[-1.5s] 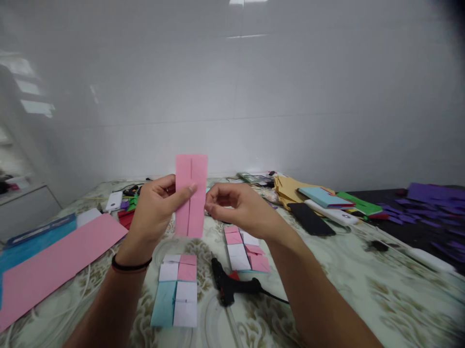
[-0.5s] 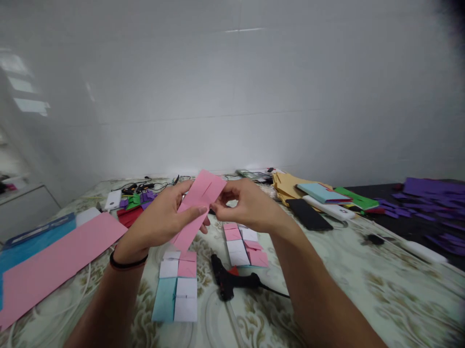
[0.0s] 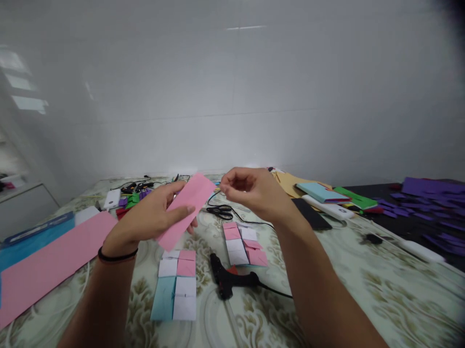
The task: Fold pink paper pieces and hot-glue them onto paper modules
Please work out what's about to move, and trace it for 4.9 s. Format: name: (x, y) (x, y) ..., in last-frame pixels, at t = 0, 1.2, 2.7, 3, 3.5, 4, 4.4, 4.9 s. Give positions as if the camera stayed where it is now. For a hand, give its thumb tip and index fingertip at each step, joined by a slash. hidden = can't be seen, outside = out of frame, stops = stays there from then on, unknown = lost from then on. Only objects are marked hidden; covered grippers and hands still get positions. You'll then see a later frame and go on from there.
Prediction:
folded pink paper piece: (187, 211) (187, 196) (201, 203) (200, 185) (203, 186) (206, 194) (199, 197) (206, 209)
left hand: (201, 207)/(200, 201) (166, 171)/(165, 175) (205, 192)/(210, 196) (199, 184)/(206, 183) (202, 187)/(193, 183) (204, 189)/(202, 194) (199, 185)/(201, 195) (206, 192)/(200, 204)
right hand: (222, 192)/(224, 192) (221, 200)/(221, 200) (211, 201)/(200, 199) (208, 195)/(210, 202) (210, 185)/(211, 179) (213, 180)/(211, 187) (206, 187)/(208, 195) (208, 190)/(211, 197)

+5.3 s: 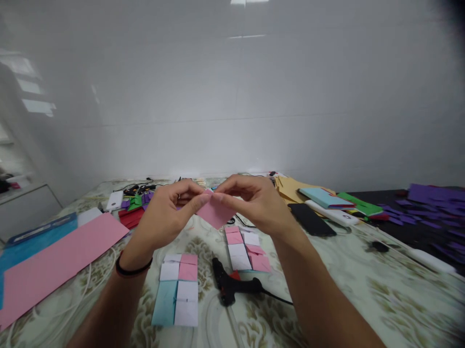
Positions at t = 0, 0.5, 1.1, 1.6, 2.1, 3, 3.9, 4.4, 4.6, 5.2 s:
folded pink paper piece: (215, 209) (196, 189) (205, 183) (219, 247) (205, 273) (206, 280) (207, 276) (210, 294) (221, 293) (214, 308)
left hand: (215, 197)/(210, 202) (183, 173)/(186, 180) (190, 177)/(190, 194) (212, 223)/(217, 252) (210, 270)/(208, 278) (214, 286)/(209, 295) (219, 293)/(220, 304) (213, 278)/(217, 271) (213, 288)/(217, 296) (217, 291)/(220, 300)
right hand: (210, 195)/(214, 198) (227, 184)/(227, 178) (218, 195)/(214, 183) (225, 247)/(214, 243) (223, 280)/(208, 274) (216, 297)/(223, 306) (221, 281)/(226, 295) (222, 289)/(228, 304) (228, 284)/(231, 295) (222, 285)/(225, 297)

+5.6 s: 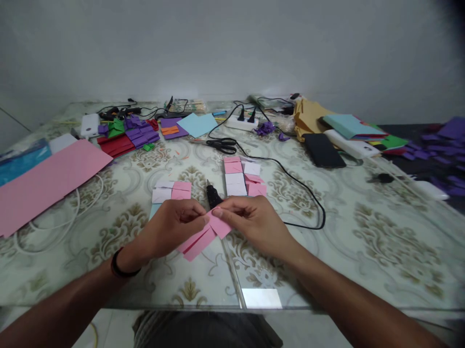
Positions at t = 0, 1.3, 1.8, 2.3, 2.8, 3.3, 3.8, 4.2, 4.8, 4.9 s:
folded pink paper piece: (204, 233) (202, 219) (199, 225) (203, 234) (206, 243) (204, 242) (203, 242) (207, 236) (202, 238) (206, 233)
left hand: (210, 218)/(207, 228) (204, 207)/(189, 223) (202, 214)/(181, 224) (209, 219)/(187, 227) (213, 218)/(184, 230) (210, 221)/(190, 233) (204, 212)/(204, 228) (208, 211)/(207, 225) (204, 214)/(203, 228) (206, 211)/(208, 223)
right hand: (212, 210)/(214, 219) (218, 199)/(217, 209) (210, 205)/(208, 209) (211, 206)/(210, 211) (213, 211)/(213, 218) (213, 213)/(215, 218) (223, 221)/(222, 219) (219, 214)/(220, 215) (223, 217)/(224, 218) (219, 213)/(221, 214)

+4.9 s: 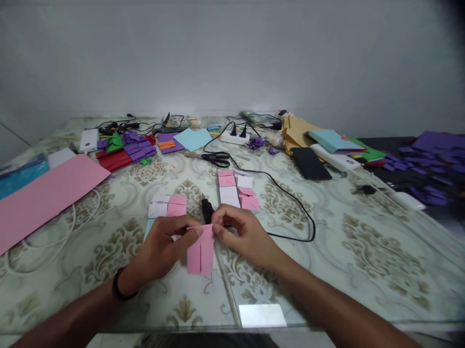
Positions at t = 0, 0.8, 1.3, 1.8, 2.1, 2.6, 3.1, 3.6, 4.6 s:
folded pink paper piece: (201, 249) (214, 251) (212, 256) (213, 266) (218, 264) (211, 261) (215, 252) (204, 260) (202, 236)
left hand: (201, 228)/(203, 239) (199, 229)/(185, 250) (200, 232)/(202, 240) (201, 243)/(201, 247) (205, 240)/(204, 243) (202, 242)/(203, 244) (199, 230)/(195, 234) (204, 235)/(202, 246) (201, 233)/(198, 218)
right hand: (214, 229)/(215, 230) (214, 240)/(215, 238) (208, 232)/(212, 234) (209, 244)/(209, 245) (214, 238)/(216, 240) (209, 243)/(208, 243) (214, 229)/(216, 232) (212, 237)/(215, 238) (205, 253)/(205, 253)

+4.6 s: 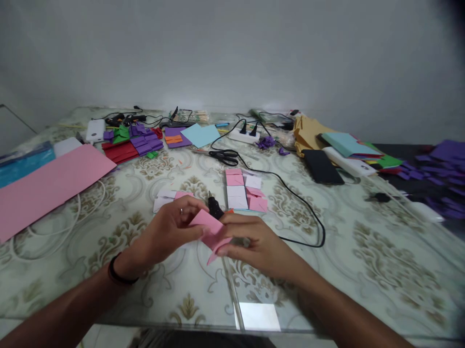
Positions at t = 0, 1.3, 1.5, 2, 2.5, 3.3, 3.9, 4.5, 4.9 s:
folded pink paper piece: (211, 234) (208, 233) (208, 234) (213, 238) (208, 228) (208, 230) (213, 243) (212, 238) (209, 248)
left hand: (210, 231)/(207, 215) (213, 223)/(211, 227) (213, 225)/(210, 231) (209, 227)/(204, 244) (208, 222)/(187, 237) (209, 222)/(185, 237) (211, 234)/(190, 246) (213, 229)/(187, 243) (212, 230)/(207, 245)
right hand: (214, 252)/(213, 252) (217, 222)/(224, 236) (216, 223)/(225, 238) (217, 222)/(221, 232) (214, 224)/(217, 229) (217, 220)/(216, 222) (218, 226)/(219, 231) (217, 225)/(220, 230) (215, 233)/(218, 236)

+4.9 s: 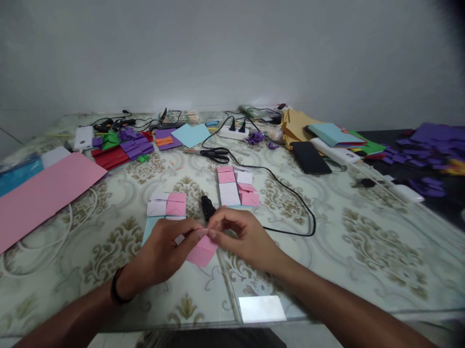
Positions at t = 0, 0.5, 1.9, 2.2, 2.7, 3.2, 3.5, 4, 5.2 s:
folded pink paper piece: (201, 247) (199, 238) (209, 247) (219, 231) (210, 243) (199, 231) (208, 226) (205, 226) (194, 237)
left hand: (203, 230)/(200, 245) (195, 221)/(193, 237) (205, 240)/(205, 243) (190, 219)/(188, 223) (200, 231)/(201, 238) (190, 216)/(186, 222) (197, 224)/(193, 228) (201, 223)/(194, 237) (190, 224)/(191, 234)
right hand: (206, 232)/(210, 235) (214, 225)/(218, 227) (209, 242)/(212, 243) (225, 219)/(226, 221) (211, 234)/(211, 234) (216, 223)/(219, 222) (209, 221)/(215, 224) (214, 218)/(216, 222) (222, 231)/(222, 227)

